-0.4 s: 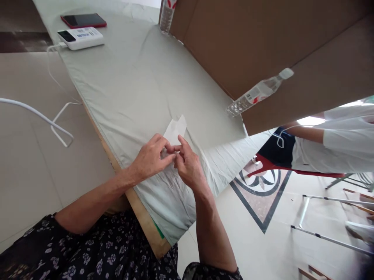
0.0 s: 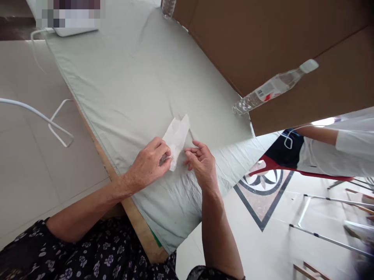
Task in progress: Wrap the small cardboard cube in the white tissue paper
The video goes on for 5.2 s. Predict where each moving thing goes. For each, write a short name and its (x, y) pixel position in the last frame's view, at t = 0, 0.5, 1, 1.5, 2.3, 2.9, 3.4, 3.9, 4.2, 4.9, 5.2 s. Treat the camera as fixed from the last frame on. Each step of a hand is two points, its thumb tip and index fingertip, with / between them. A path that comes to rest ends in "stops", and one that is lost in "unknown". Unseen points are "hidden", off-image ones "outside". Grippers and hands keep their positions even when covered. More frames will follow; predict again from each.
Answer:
white tissue paper: (176, 140) (177, 139) (178, 137) (178, 135) (173, 161) (166, 158) (170, 159) (170, 152) (170, 153) stops
left hand: (166, 155)/(168, 158) (167, 156)/(169, 156) (168, 156)/(177, 152) (168, 156)/(179, 152) (161, 157)/(168, 147) (168, 161)/(170, 154) (169, 162)/(174, 147) (169, 158)/(169, 135) (171, 156)/(169, 133) (169, 154)/(168, 131) (169, 149)/(167, 129)
right hand: (186, 150)/(191, 141) (178, 143)/(185, 132) (176, 139)/(181, 132) (174, 132)/(179, 138) (169, 165)/(167, 153) (169, 158)/(164, 150) (162, 173)/(173, 150) (167, 161)/(178, 141) (171, 158)/(182, 133) (176, 136)/(179, 128) (176, 144)/(176, 138)

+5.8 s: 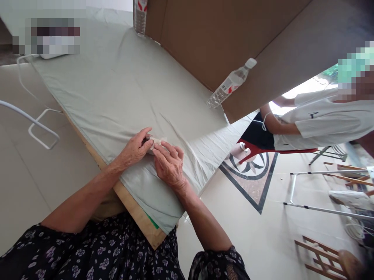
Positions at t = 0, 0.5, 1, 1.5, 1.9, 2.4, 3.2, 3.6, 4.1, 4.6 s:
white tissue paper: (153, 147) (157, 147) (160, 143) (158, 143) (157, 142) (163, 138) (162, 137) (161, 137) (169, 137) (169, 136)
small cardboard cube with red print: (153, 148) (157, 147) (160, 143) (158, 143) (157, 142) (159, 146) (158, 149) (157, 150) (160, 145) (160, 143)
left hand: (153, 140)/(152, 128) (154, 141)/(154, 129) (154, 144)/(152, 125) (155, 147)/(154, 126) (157, 147)/(155, 127) (158, 149)/(157, 127) unknown
right hand: (156, 157)/(149, 151) (155, 155)/(162, 134) (157, 148)/(160, 134) (165, 143)/(163, 141) (166, 135)/(162, 137) (173, 111)/(171, 116) (186, 109)/(184, 113) (168, 137)/(168, 140) (181, 131)/(181, 139) (174, 127)/(176, 128)

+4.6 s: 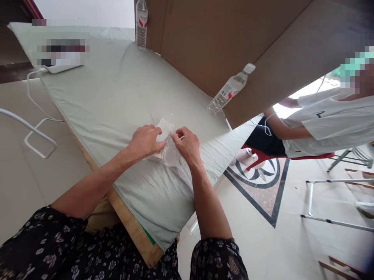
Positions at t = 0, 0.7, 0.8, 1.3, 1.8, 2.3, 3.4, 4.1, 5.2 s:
white tissue paper: (167, 143) (162, 137) (160, 136) (161, 139) (159, 145) stops
small cardboard cube with red print: (157, 151) (157, 148) (157, 148) (157, 148) (157, 148) (198, 144) (199, 147) (199, 147) (156, 149)
left hand: (162, 142)/(161, 135) (136, 126)/(136, 128) (134, 127)/(135, 127) (156, 135)/(157, 129) (146, 162)/(151, 145) (152, 159)/(154, 137) (150, 165)/(149, 141) (150, 165)/(149, 140) (144, 162)/(144, 139)
right hand: (173, 134)/(174, 135) (184, 131)/(184, 138) (184, 130)/(184, 137) (170, 138)/(166, 138) (161, 158)/(161, 149) (195, 148)/(201, 137) (158, 155)/(163, 141) (194, 149)/(201, 140) (161, 159)/(164, 145)

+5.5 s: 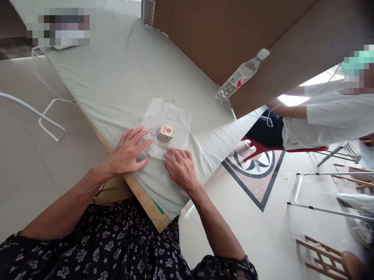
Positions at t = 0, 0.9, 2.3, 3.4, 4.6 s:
white tissue paper: (167, 131) (171, 121) (170, 125) (175, 122) (178, 128)
left hand: (144, 157)/(153, 144) (165, 128)/(163, 128) (156, 131)/(155, 124) (159, 129)/(155, 129) (166, 137)/(169, 137)
right hand: (167, 162)/(164, 159) (171, 129)/(173, 134) (164, 142)/(159, 136) (160, 139)/(162, 139) (178, 137)/(192, 127)

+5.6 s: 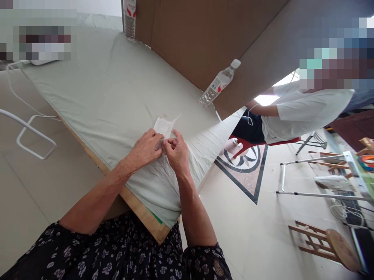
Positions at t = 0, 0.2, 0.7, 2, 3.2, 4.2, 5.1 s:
white tissue paper: (165, 130) (164, 130) (163, 132) (163, 133) (160, 145) (157, 144) (157, 143)
left hand: (159, 146)/(163, 140) (157, 147)/(161, 131) (159, 145)/(161, 132) (159, 145)/(160, 138) (157, 148)/(158, 141) (160, 141)/(154, 127) (155, 145)/(153, 127)
right hand: (164, 141)/(171, 128) (163, 148)/(164, 131) (167, 147)/(167, 129) (161, 126)/(162, 125) (162, 144)/(160, 142) (153, 151)/(155, 135) (155, 146)/(162, 130)

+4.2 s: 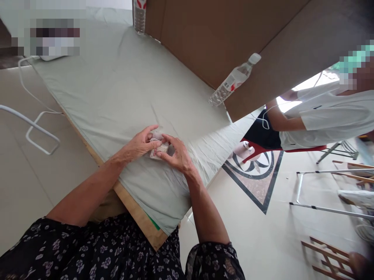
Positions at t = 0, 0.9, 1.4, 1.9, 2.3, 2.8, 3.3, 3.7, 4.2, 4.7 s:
small cardboard cube with red print: (158, 149) (157, 150) (158, 149) (158, 149) (157, 149) (159, 147) (161, 142) (161, 142) (161, 141) (156, 140)
left hand: (162, 142)/(158, 126) (157, 146)/(157, 127) (158, 147)/(158, 126) (158, 143)/(160, 128) (156, 141)/(160, 129) (156, 141)/(158, 127) (152, 137)/(152, 122) (154, 144)/(153, 123) (155, 145)/(153, 123) (157, 144)/(156, 125)
right hand: (155, 152)/(158, 136) (158, 147)/(166, 130) (161, 131)/(164, 123) (163, 141)/(158, 142) (158, 158)/(156, 146) (154, 154)/(162, 132) (158, 150)/(168, 130) (159, 150)/(170, 130) (169, 145)/(169, 137) (163, 140)/(159, 139)

